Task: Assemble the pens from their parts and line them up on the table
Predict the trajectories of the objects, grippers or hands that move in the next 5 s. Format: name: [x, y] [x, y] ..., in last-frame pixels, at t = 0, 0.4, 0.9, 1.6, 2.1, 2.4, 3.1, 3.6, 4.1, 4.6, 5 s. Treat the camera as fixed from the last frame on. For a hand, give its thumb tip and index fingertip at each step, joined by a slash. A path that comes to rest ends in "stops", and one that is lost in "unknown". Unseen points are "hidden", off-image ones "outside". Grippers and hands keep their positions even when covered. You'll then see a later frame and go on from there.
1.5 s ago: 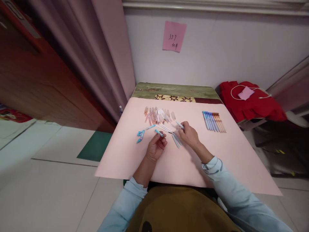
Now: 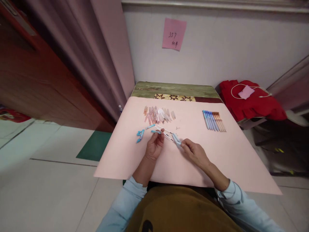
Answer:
blue pen top section with clip: [155, 131] [155, 132] [156, 131] [159, 133] stops
pale blue pen barrel: [179, 143] [178, 146] [177, 146] [173, 140] [175, 140] [176, 139] [174, 141] [170, 139] [170, 140] stops
left hand: [158, 133]/[159, 131] [158, 134]/[159, 131] [159, 134]/[159, 132] [163, 135]/[164, 133] [166, 136]/[167, 134] stops
right hand: [183, 144]/[183, 148] [179, 146]/[180, 152] [178, 145]/[178, 149] [173, 139]/[174, 140] [174, 141]/[174, 139] [176, 140]/[177, 139] [173, 140]/[176, 142] [172, 140]/[172, 144] [173, 142]/[174, 147] [171, 146]/[175, 145] [175, 142]/[172, 147]

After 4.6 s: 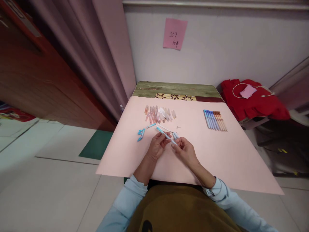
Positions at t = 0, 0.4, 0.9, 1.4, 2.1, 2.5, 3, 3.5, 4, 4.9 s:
blue pen top section with clip: [160, 130] [161, 130] [162, 131] [164, 133] [166, 135] [169, 135] [171, 138] stops
pale blue pen barrel: [171, 140] [171, 140] [171, 142] [173, 144] [174, 149] [175, 145] [177, 147] stops
left hand: [165, 134]/[166, 134] [166, 136]/[168, 134] [167, 137]/[169, 135] [168, 138]/[170, 136] [170, 140]/[172, 140] [174, 142]/[175, 141] [176, 145]/[178, 143] [177, 145]/[178, 145] [175, 143]/[175, 141] [176, 143]/[175, 142]
right hand: [171, 144]/[175, 144] [175, 141]/[173, 146] [175, 141]/[172, 148] [175, 141]/[172, 149] [174, 144]/[171, 151] [177, 148]/[176, 151] [178, 151]/[177, 154] [180, 150]/[176, 153] [179, 152]/[178, 153] [179, 153]/[177, 153]

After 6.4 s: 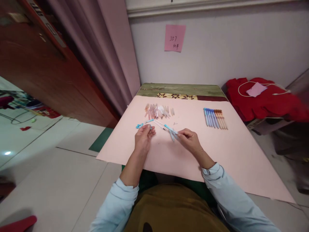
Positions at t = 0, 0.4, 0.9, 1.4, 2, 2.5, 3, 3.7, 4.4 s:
blue pen top section with clip: [168, 127] [165, 128] [164, 128] [164, 129] [167, 129] [170, 129] [199, 106] [200, 107] [202, 109]
pale blue pen barrel: [175, 132] [173, 134] [173, 134] [173, 134] [173, 136] [176, 136] [200, 116] [202, 114] [203, 115]
small blue pen clicker: [150, 127] [159, 126] [159, 126] [159, 126] [163, 126] [168, 124] [199, 102] [200, 104] [201, 106]
left hand: [150, 125]/[149, 126] [158, 125]/[158, 126] [159, 124]/[158, 126] [159, 124]/[158, 126] [164, 125]/[162, 126] [169, 124]/[165, 124] [154, 135]/[152, 134] [153, 136]/[153, 137] [153, 137]/[153, 137]
right hand: [178, 135]/[177, 135] [177, 137]/[176, 138] [177, 137]/[177, 138] [176, 137]/[177, 138] [174, 141]/[176, 140] [176, 139]/[178, 137] [201, 122]/[202, 123] [203, 118]/[204, 118] [203, 117]/[205, 116]

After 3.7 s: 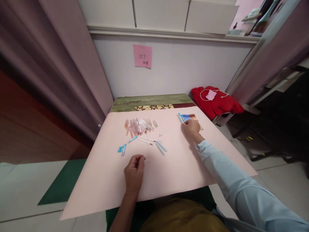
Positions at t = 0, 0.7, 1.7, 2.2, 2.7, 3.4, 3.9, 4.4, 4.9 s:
pale blue pen barrel: [182, 122] [184, 123] [186, 127] stops
blue pen top section with clip: [124, 150] [124, 150] [124, 150] [124, 150] [124, 150] [124, 150] [124, 151] [124, 151] [137, 144]
left hand: [144, 158]/[143, 158] [143, 159]/[143, 159] [149, 152]/[148, 152] [146, 147]/[147, 147] [145, 149]/[147, 146] [137, 148]/[138, 147] [118, 154]/[119, 154] [126, 155]/[124, 155] [139, 148]/[137, 149]
right hand: [185, 125]/[185, 125] [184, 124]/[186, 123] [166, 137]/[165, 138] [167, 138]/[166, 140] stops

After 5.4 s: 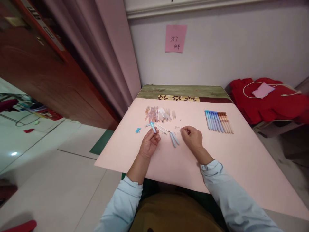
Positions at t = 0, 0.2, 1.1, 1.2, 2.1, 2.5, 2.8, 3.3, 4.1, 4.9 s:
left hand: [155, 131]/[156, 128] [156, 131]/[157, 130] [154, 131]/[157, 128] [154, 131]/[157, 127] [157, 133]/[160, 131] [151, 130]/[152, 131] [149, 129]/[149, 130] [149, 130]/[150, 130] [150, 130]/[151, 130] [152, 131]/[153, 130]
right hand: [184, 130]/[183, 132] [183, 129]/[182, 130] [167, 131]/[168, 133] [162, 135]/[164, 136] [160, 135]/[163, 138] [172, 125]/[174, 130] [183, 131]/[184, 133] [182, 136]/[181, 137] [177, 134]/[175, 133] [174, 131]/[174, 133]

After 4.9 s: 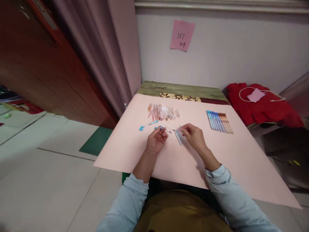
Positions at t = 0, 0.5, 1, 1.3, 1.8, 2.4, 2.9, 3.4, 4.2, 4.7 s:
blue pen top section with clip: [159, 129] [161, 129] [161, 129] [154, 128] [154, 127] [158, 128] [163, 129] [164, 129] [165, 130] [158, 127]
left hand: [160, 128]/[161, 128] [163, 130]/[165, 130] [165, 131]/[166, 130] [155, 127]/[157, 128] [156, 127]/[157, 128] [159, 128]/[161, 127] [167, 130]/[167, 129] [167, 130]/[169, 131] [168, 131]/[170, 131] [158, 127]/[160, 128]
right hand: [182, 129]/[182, 131] [170, 132]/[171, 130] [167, 132]/[170, 130] [174, 125]/[175, 128] [170, 132]/[168, 133] [172, 130]/[171, 130] [173, 132]/[170, 130] [174, 132]/[171, 131] [173, 133]/[172, 131] [189, 128]/[186, 128]

